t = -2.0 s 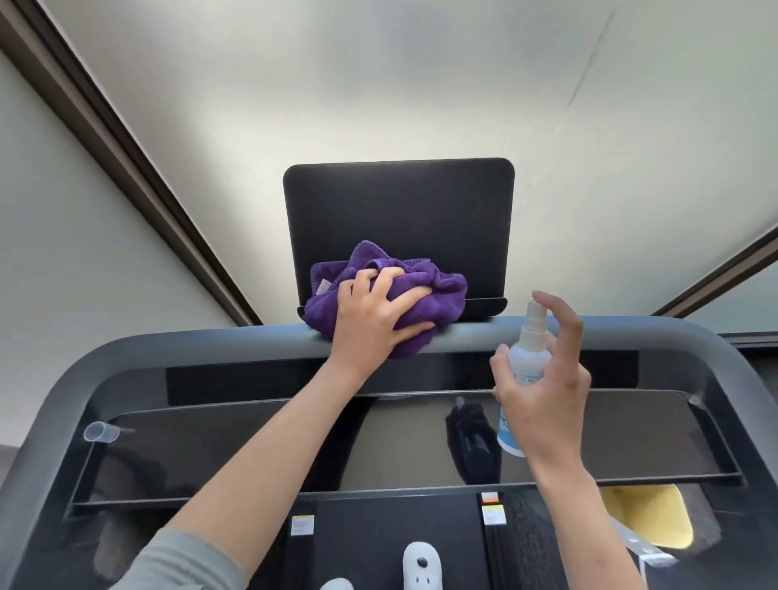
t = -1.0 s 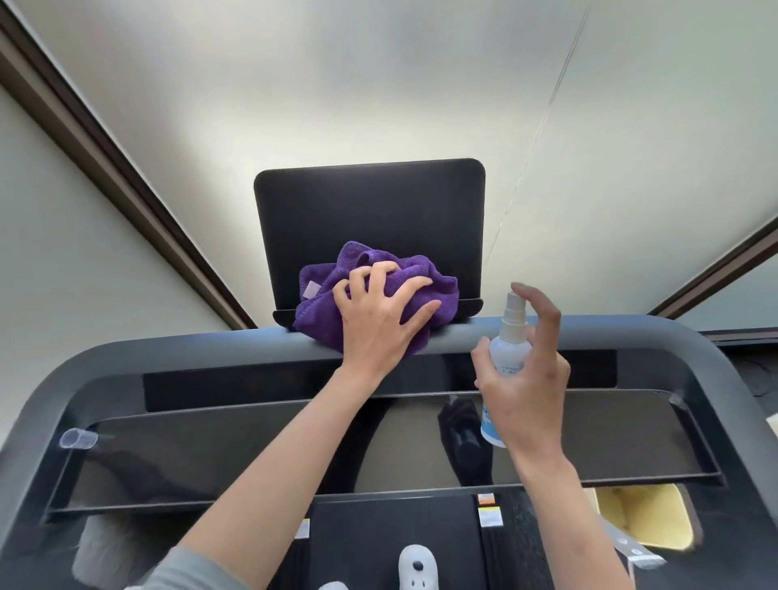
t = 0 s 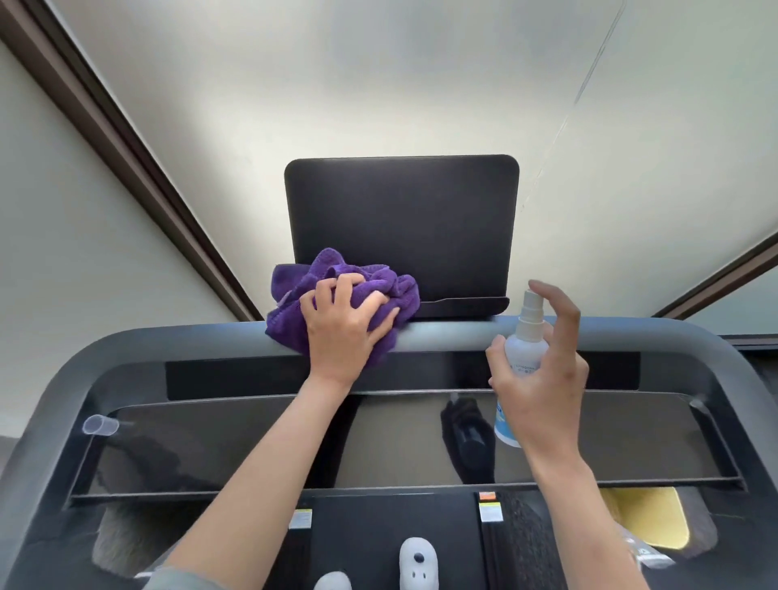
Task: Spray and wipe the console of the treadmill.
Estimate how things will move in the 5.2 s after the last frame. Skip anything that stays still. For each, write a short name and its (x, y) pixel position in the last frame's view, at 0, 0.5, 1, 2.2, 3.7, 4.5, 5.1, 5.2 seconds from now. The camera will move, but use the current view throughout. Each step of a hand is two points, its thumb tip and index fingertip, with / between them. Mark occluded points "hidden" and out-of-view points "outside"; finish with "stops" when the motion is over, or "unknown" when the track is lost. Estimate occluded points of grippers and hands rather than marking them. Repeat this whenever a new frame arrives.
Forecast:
purple cleaning cloth: (342, 303) (391, 318) (408, 328) (223, 428) (388, 417) (635, 392) (567, 412) (543, 410)
white spray bottle with blue label: (521, 370) (492, 371) (499, 394) (408, 435) (548, 468) outside (745, 508) (717, 501)
left hand: (387, 300)/(370, 299) (433, 327)/(423, 311) (449, 325)/(436, 303) (250, 406)/(256, 384) (433, 413)/(421, 384) (692, 417)/(680, 380) (611, 438)/(602, 409) (587, 436)/(577, 406)
right hand: (496, 340)/(530, 289) (467, 341)/(499, 291) (475, 361)/(509, 312) (385, 400)/(401, 350) (519, 431)/(546, 387) (757, 472)/outside (708, 469)/(762, 429) (681, 460)/(733, 420)

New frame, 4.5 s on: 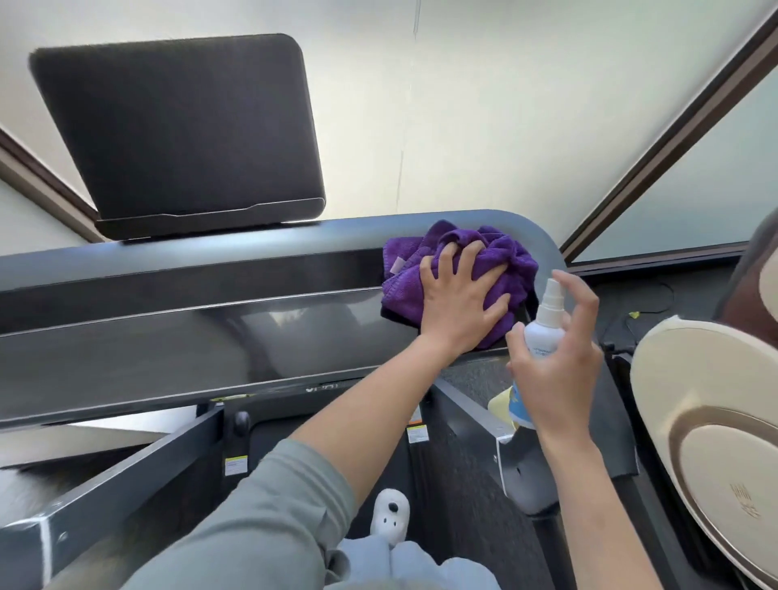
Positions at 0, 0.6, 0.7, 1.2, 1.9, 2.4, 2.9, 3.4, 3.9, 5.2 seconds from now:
purple cleaning cloth: (458, 282) (385, 304) (361, 304) (143, 331) (43, 331) (75, 349) (237, 325) (383, 330) (400, 299) (513, 259)
white spray bottle with blue label: (537, 355) (495, 354) (469, 351) (277, 365) (162, 407) (138, 405) (350, 432) (604, 437) (592, 384) (579, 426)
left hand: (501, 296)/(497, 266) (418, 321)/(420, 299) (394, 321)/(397, 298) (176, 340)/(181, 296) (100, 327)/(80, 284) (119, 350)/(114, 319) (278, 312)/(273, 300) (431, 318)/(418, 303) (447, 292)/(437, 280) (561, 280)/(560, 255)
right hand: (519, 326)/(551, 278) (475, 328)/(504, 280) (450, 323)/(476, 274) (267, 336)/(268, 281) (162, 373)/(147, 319) (143, 376)/(117, 322) (345, 385)/(367, 344) (595, 399)/(661, 352) (582, 354)/(633, 309) (569, 395)/(632, 355)

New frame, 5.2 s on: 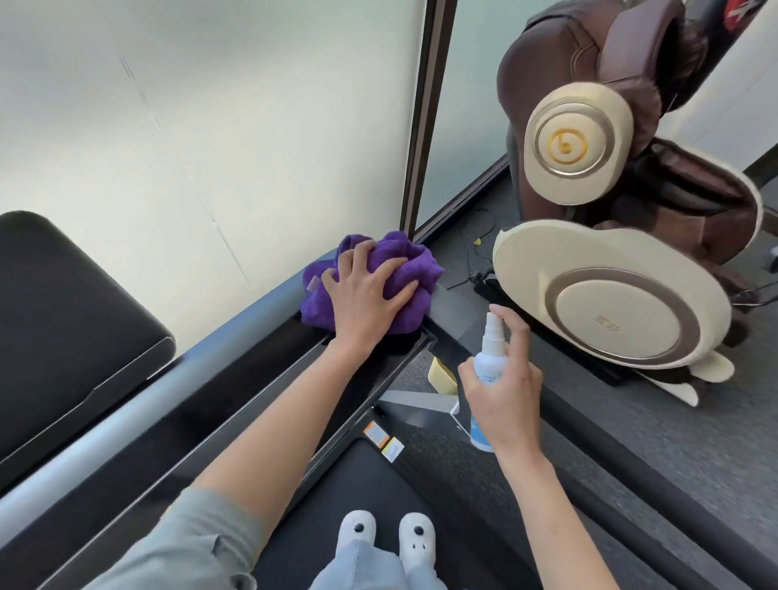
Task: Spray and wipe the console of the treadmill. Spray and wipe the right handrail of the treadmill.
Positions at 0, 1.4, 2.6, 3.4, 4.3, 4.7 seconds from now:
purple cleaning cloth: (372, 283) (383, 280) (435, 336) (394, 295) (458, 404) (554, 575)
white spray bottle with blue label: (490, 382) (509, 368) (545, 382) (540, 373) (700, 519) outside
left hand: (414, 280)/(402, 259) (411, 259)/(399, 236) (503, 343)/(486, 321) (452, 295)/(439, 274) (501, 379)/(477, 360) (577, 527)/(547, 514)
right hand: (471, 363)/(488, 312) (490, 349)/(511, 301) (520, 359)/(549, 310) (519, 352)/(546, 302) (660, 474)/(705, 431) (731, 509)/(748, 466)

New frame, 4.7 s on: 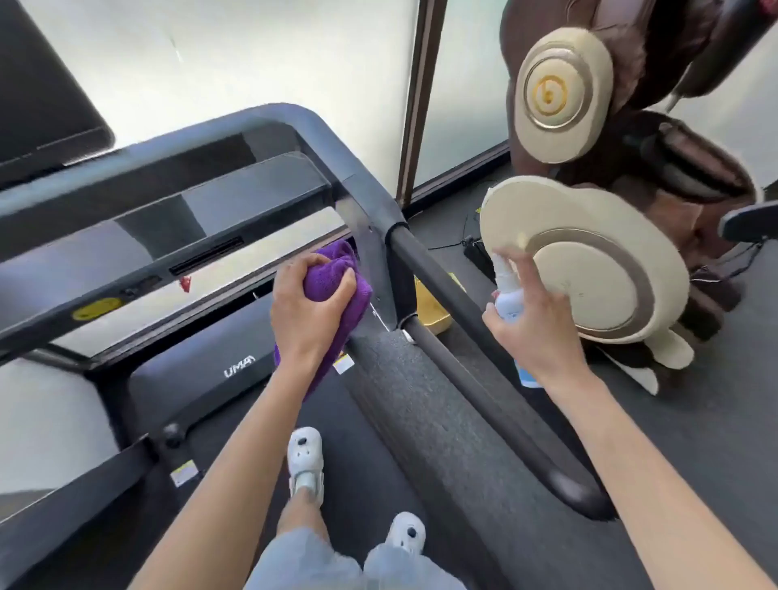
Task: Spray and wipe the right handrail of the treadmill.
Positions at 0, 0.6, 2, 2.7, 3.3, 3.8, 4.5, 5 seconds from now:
purple cleaning cloth: (325, 305) (329, 357) (437, 422) (484, 450) (389, 426) (353, 397) (370, 396) (398, 417)
white spray bottle with blue label: (517, 320) (513, 316) (640, 396) (702, 470) (506, 477) (466, 396) (471, 407) (500, 461)
left hand: (348, 272)/(332, 264) (358, 318)/(340, 307) (461, 375)/(435, 366) (505, 405)/(480, 394) (411, 387)/(398, 380) (382, 371)/(370, 359) (398, 372)/(386, 362) (430, 396)/(416, 384)
right hand: (492, 303)/(496, 251) (495, 301)/(487, 252) (606, 382)/(604, 333) (657, 454)/(660, 401) (480, 456)/(486, 405) (454, 383)/(464, 350) (462, 392)/(471, 359) (496, 449)/(503, 413)

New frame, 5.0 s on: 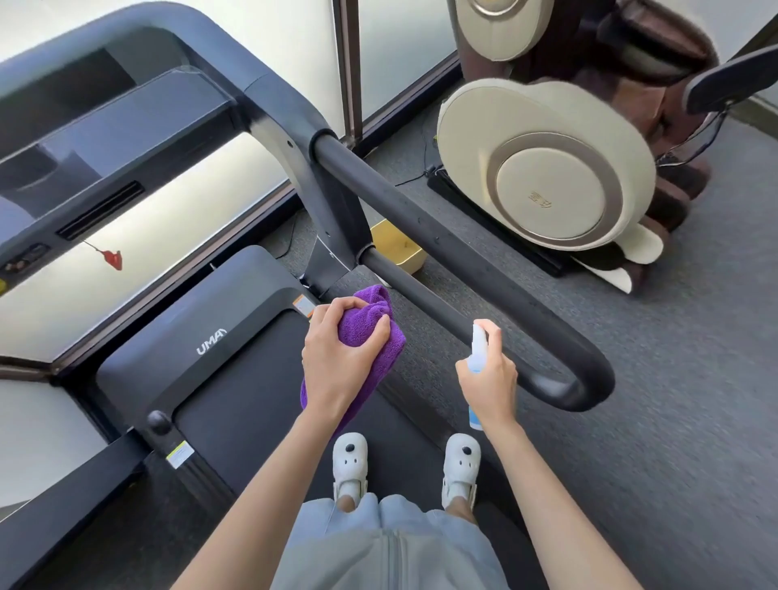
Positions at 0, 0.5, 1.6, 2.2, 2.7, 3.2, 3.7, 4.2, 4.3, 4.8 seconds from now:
purple cleaning cloth: (355, 347) (385, 363) (563, 460) (578, 332) (540, 344) (543, 355) (583, 326) (531, 302) (543, 305) (512, 281)
white spray bottle with blue label: (479, 375) (504, 396) (717, 408) (649, 301) (591, 250) (546, 233) (496, 220) (467, 190) (464, 185) (452, 166)
left hand: (386, 318)/(371, 308) (420, 337)/(405, 325) (576, 404)/(551, 403) (597, 274)/(565, 275) (559, 271)/(516, 284) (525, 267)/(496, 307) (550, 281)/(523, 309) (493, 261)/(489, 305) (524, 270)/(516, 327) (488, 244)/(484, 300)
right hand: (473, 364)/(476, 328) (496, 385)/(505, 347) (662, 390)/(700, 346) (604, 300)/(625, 261) (577, 260)/(578, 227) (527, 249)/(535, 222) (493, 246)/(501, 227) (468, 213)/(472, 195) (465, 210)/(469, 189) (451, 193)/(450, 162)

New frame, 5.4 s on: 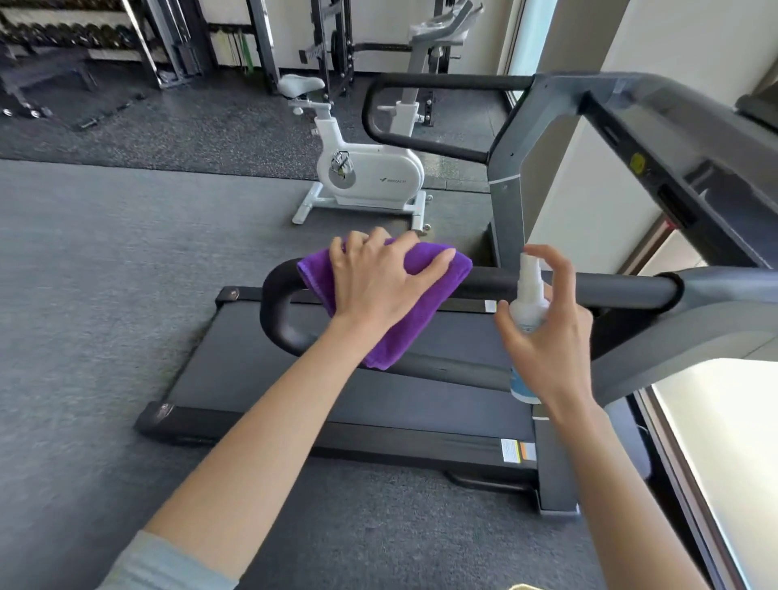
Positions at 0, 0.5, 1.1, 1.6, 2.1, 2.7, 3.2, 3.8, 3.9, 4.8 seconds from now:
purple cleaning cloth: (384, 292) (408, 284) (418, 294) (577, 302) (512, 297) (460, 293) (553, 303) (513, 291) (500, 296) (301, 286)
white spray bottle with blue label: (529, 328) (599, 352) (696, 367) (731, 371) (703, 369) (731, 381) (751, 402) (614, 360) (598, 355) (471, 359)
left hand: (446, 255)/(411, 252) (491, 273)/(447, 257) (499, 271)/(445, 254) (674, 310)/(610, 264) (602, 271)/(541, 260) (539, 253)/(478, 255) (644, 282)/(569, 267) (603, 288)/(546, 262) (579, 295)/(525, 261) (357, 298)/(321, 250)
right hand: (505, 306)/(525, 253) (572, 323)/(612, 278) (657, 336)/(713, 287) (688, 338)/(748, 290) (665, 337)/(718, 293) (696, 351)/(749, 304) (713, 366)/(766, 322) (585, 331)/(627, 282) (570, 323)/(614, 276) (456, 330)/(478, 284)

